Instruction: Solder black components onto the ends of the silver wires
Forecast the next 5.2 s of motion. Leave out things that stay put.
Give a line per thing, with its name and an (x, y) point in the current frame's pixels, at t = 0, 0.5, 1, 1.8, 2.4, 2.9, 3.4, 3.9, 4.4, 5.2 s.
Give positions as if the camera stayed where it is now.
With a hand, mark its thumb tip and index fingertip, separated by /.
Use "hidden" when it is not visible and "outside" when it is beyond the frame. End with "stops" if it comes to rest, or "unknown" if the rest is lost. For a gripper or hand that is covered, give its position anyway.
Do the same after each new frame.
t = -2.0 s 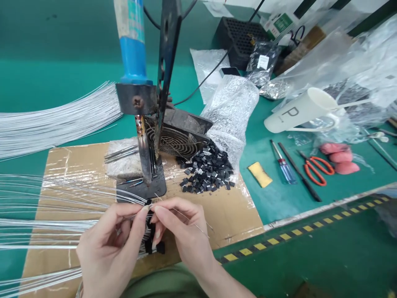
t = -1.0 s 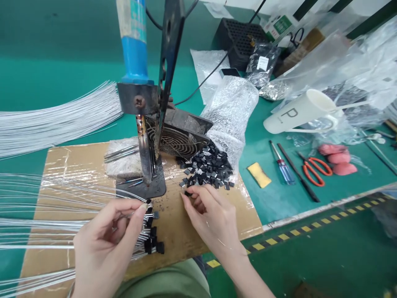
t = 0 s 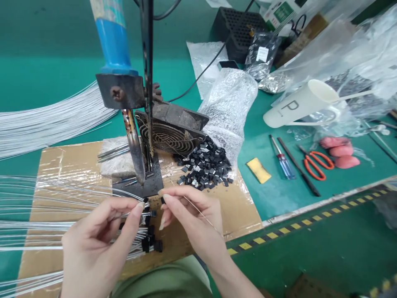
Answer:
solder wire: (201, 213) (198, 215) (204, 215) (194, 231) (193, 236) (193, 221) (187, 228) (187, 227) (179, 212) (192, 227)
small bunch of silver wires: (62, 225) (58, 226) (56, 227) (50, 222) (64, 223) (68, 222) (68, 222) (68, 222) (66, 220) (59, 216)
small black component: (163, 199) (159, 199) (165, 197) (158, 193) (162, 200) (157, 204) (150, 206) (150, 206) (150, 203) (149, 191)
left hand: (136, 209)/(134, 211) (139, 211)/(139, 212) (139, 210)/(138, 211) (120, 208)/(119, 209) (132, 212)/(130, 213) (142, 216)/(141, 219) (146, 215)/(145, 219) (148, 215)/(146, 220) (146, 206)/(145, 213) (140, 195)/(140, 200)
right hand: (162, 195)/(161, 195) (158, 194)/(158, 197) (163, 195)/(165, 198) (162, 194)/(156, 194) (165, 198)/(167, 204) (157, 204)/(153, 207) (153, 209)/(144, 208) (154, 209)/(145, 208) (183, 207)/(176, 205) (161, 202)/(167, 213)

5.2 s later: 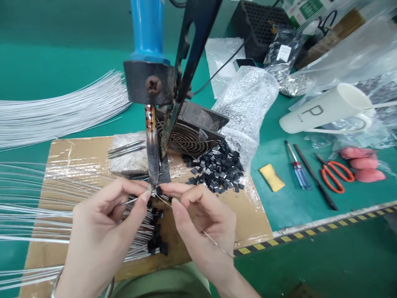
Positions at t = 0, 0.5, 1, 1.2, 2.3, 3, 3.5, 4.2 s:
small bunch of silver wires: (67, 211) (62, 211) (60, 210) (59, 210) stops
right hand: (170, 204)/(177, 217) (168, 198)/(178, 212) (168, 200)/(177, 214) (167, 200)/(175, 214) (168, 199)/(174, 214) (167, 200)/(172, 215) (167, 200)/(172, 216) (166, 201)/(169, 216)

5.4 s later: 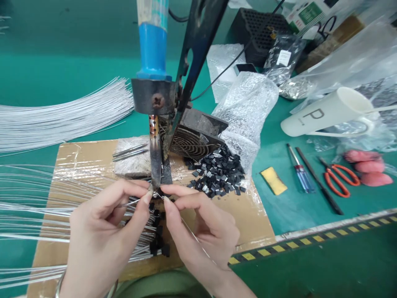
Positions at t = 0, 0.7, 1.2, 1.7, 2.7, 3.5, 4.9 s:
solder wire: (192, 234) (193, 235) (192, 235) (191, 235) (250, 193) (236, 196) (202, 235)
small bunch of silver wires: (66, 212) (66, 213) (66, 213) (66, 213) (89, 179) stops
small black component: (159, 192) (159, 193) (159, 192) (159, 192) (172, 202) stops
small bunch of silver wires: hidden hidden hidden hidden hidden (46, 127) (66, 228)
left hand: (148, 196)/(152, 199) (145, 198)/(150, 202) (147, 198)/(152, 201) (147, 197)/(152, 200) (129, 207)/(136, 201) (67, 120)/(67, 120) (97, 219)/(94, 231)
right hand: (166, 205)/(168, 216) (166, 205)/(167, 216) (166, 203)/(165, 213) (165, 203)/(164, 213) (277, 187)/(235, 180) (244, 184)/(214, 187) (159, 225)/(166, 240)

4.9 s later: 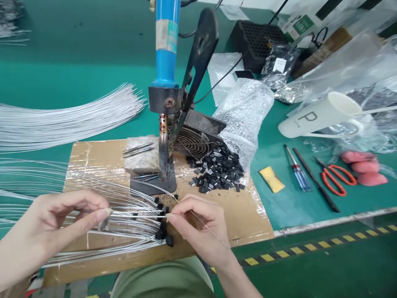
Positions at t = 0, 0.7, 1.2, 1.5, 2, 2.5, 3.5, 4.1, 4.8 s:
solder wire: (203, 223) (199, 226) (212, 206) (211, 223) (198, 217) (203, 214) (200, 213) (200, 215) (207, 216)
small bunch of silver wires: (84, 213) (77, 210) (88, 203) (89, 204) (89, 204) (90, 203) stops
left hand: (109, 208)/(105, 219) (138, 227)/(140, 209) (160, 206)/(155, 221) (158, 206)/(155, 217) (157, 207)/(155, 214) (159, 210)/(154, 222) (156, 204)/(155, 212) (155, 204)/(156, 207) (156, 206)/(157, 212)
right hand: (165, 214)/(171, 228) (163, 217)/(168, 233) (208, 191)/(184, 202) (185, 194)/(169, 203) (164, 208)/(160, 207) (165, 208)/(166, 211) (171, 199)/(166, 202) (166, 202)/(165, 206) (168, 204)/(169, 210)

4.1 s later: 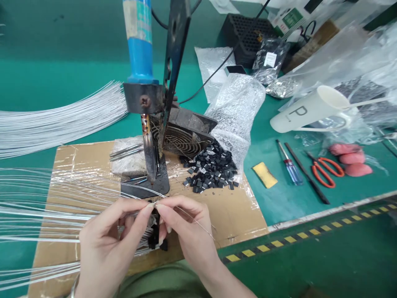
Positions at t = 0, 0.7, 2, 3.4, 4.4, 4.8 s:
solder wire: (192, 219) (199, 219) (219, 201) (215, 213) (198, 219) (185, 208)
small black component: hidden hidden hidden (180, 198) (159, 200) (157, 198)
left hand: (146, 209)/(148, 212) (148, 212)/(148, 217) (144, 205)/(142, 204) (145, 208)/(141, 210) (153, 208)/(152, 213) (148, 203)/(149, 207)
right hand: (157, 207)/(157, 211) (158, 210)/(161, 215) (228, 183)/(194, 191) (180, 194)/(179, 194) (162, 203)/(156, 203) (188, 202)/(183, 211)

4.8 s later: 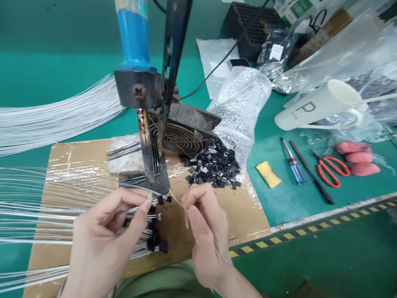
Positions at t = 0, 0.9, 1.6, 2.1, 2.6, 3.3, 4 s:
solder wire: (185, 209) (198, 224) (199, 225) (199, 225) (198, 225) stops
small bunch of silver wires: (69, 214) (59, 208) (56, 209) stops
small black component: (156, 199) (154, 188) stops
left hand: (147, 205)/(147, 209) (143, 191)/(142, 194) (141, 190)/(143, 194) stops
right hand: (188, 204)/(183, 213) (167, 203)/(171, 215) (165, 203)/(171, 215) (166, 204)/(171, 216) (165, 203)/(172, 214) (165, 199)/(171, 211) (164, 200)/(170, 212)

